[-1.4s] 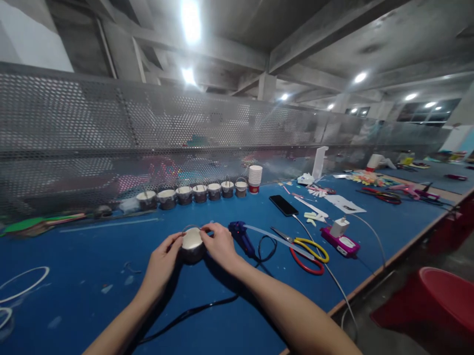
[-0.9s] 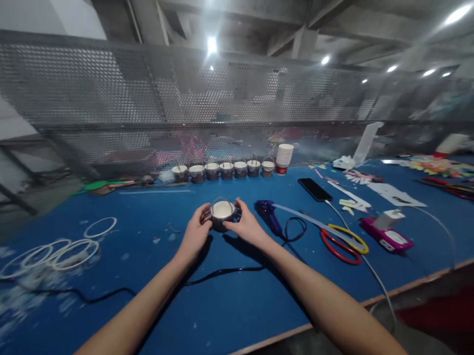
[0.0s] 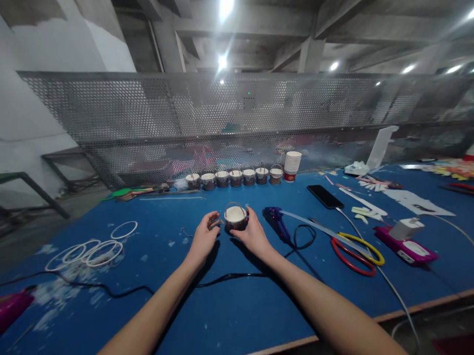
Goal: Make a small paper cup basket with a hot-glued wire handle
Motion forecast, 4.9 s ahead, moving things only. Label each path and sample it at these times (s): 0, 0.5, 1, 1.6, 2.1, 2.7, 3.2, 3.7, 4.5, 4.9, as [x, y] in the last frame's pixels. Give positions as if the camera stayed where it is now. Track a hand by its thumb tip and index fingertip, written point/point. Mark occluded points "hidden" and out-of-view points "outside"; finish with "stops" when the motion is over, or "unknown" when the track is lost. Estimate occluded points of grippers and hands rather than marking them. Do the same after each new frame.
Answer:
dark paper cup basket with wire handle: [236, 218] [239, 216] [239, 217] [242, 222] [237, 227] [224, 235] [213, 219] [216, 210] [208, 201] [208, 202]
blue hot glue gun: [275, 219] [275, 219] [275, 219] [275, 219] [275, 219] [275, 219] [275, 219] [274, 215] [270, 203] [270, 206]
left hand: [219, 228]/[219, 213] [198, 216]/[197, 207] [200, 245]/[202, 233] [190, 249]/[187, 234] [153, 242]/[149, 235] [225, 249]/[217, 221] [218, 231]/[208, 211] [220, 220]/[210, 203] [213, 210]/[207, 200] [214, 211]/[207, 204]
right hand: [231, 231]/[245, 206] [235, 226]/[244, 204] [235, 225]/[244, 206] [237, 234]/[246, 211] [233, 241]/[241, 215] [222, 248]/[230, 223] [294, 255]/[287, 245] [271, 224]/[270, 221] [269, 212]/[270, 211] [266, 238]/[264, 235]

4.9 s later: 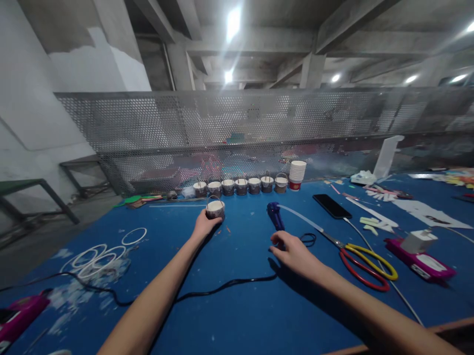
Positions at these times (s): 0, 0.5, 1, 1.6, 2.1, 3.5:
dark paper cup basket with wire handle: [216, 210] [222, 201] [231, 191] [234, 195] stops
scissors with red and yellow handles: [358, 259] [358, 259] [358, 259] [350, 249] [334, 241] hidden
left hand: [221, 219]/[214, 211] [223, 203]/[219, 199] [232, 196]/[228, 190] [222, 249]/[222, 238] [238, 277]/[245, 267] outside
right hand: [273, 247]/[271, 244] [265, 250]/[261, 254] [261, 253]/[257, 256] [346, 264]/[338, 253] [346, 252]/[344, 247] [165, 294]/[164, 297]

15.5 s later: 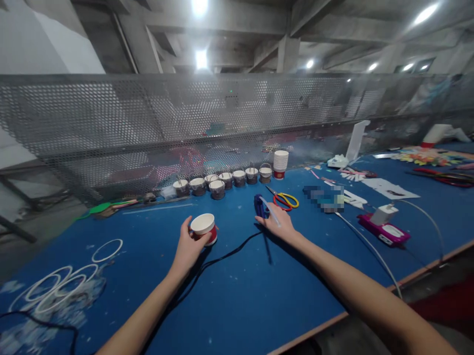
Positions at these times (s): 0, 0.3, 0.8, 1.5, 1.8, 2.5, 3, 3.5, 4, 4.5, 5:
blue hot glue gun: [261, 206] [263, 202] [263, 202] [262, 204] [262, 204] [262, 204] [262, 204] [262, 204] [245, 210] [271, 186] [273, 190]
scissors with red and yellow handles: [282, 199] [282, 199] [282, 199] [281, 198] [282, 201] [298, 221] [259, 245] [210, 248] [215, 244] stops
red and white paper cup: [205, 230] [207, 233] [209, 235] [208, 235] [208, 236] [204, 236] [205, 238] [187, 234] [163, 230] [170, 231] [181, 234]
left hand: [209, 231]/[192, 217] [211, 236]/[195, 220] [212, 237]/[197, 221] [212, 236]/[195, 221] [213, 238]/[198, 224] [206, 237]/[194, 224] [205, 241]/[198, 237] unknown
right hand: [259, 216]/[265, 209] [268, 213]/[268, 208] [267, 214]/[265, 207] [277, 200]/[279, 196] [281, 200]/[284, 198] [314, 214]/[278, 211] [248, 245]/[245, 245] [202, 268]/[196, 245] [250, 222]/[246, 216] [272, 195]/[270, 192] [273, 193]/[274, 191]

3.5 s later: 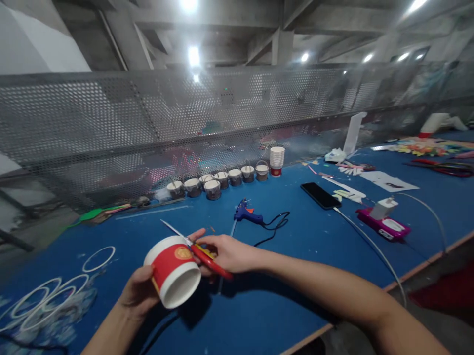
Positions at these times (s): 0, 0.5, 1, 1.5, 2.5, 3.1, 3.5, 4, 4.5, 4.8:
blue hot glue gun: [245, 213] [241, 211] [267, 184] [269, 188] [257, 200] [289, 178] [442, 156] [260, 208] [260, 209] [258, 212]
red and white paper cup: [178, 240] [151, 237] [160, 238] [172, 241] [182, 245] [178, 244] [179, 244] [181, 244] [183, 246] [191, 248]
right hand: [195, 275]/[189, 251] [247, 222]/[242, 216] [268, 194]/[266, 190] [269, 191]/[270, 189] [266, 208]/[269, 204] [291, 188]/[290, 187] [448, 185]/[451, 176] [265, 216]/[262, 210] [269, 219]/[269, 209] [245, 245]/[238, 241]

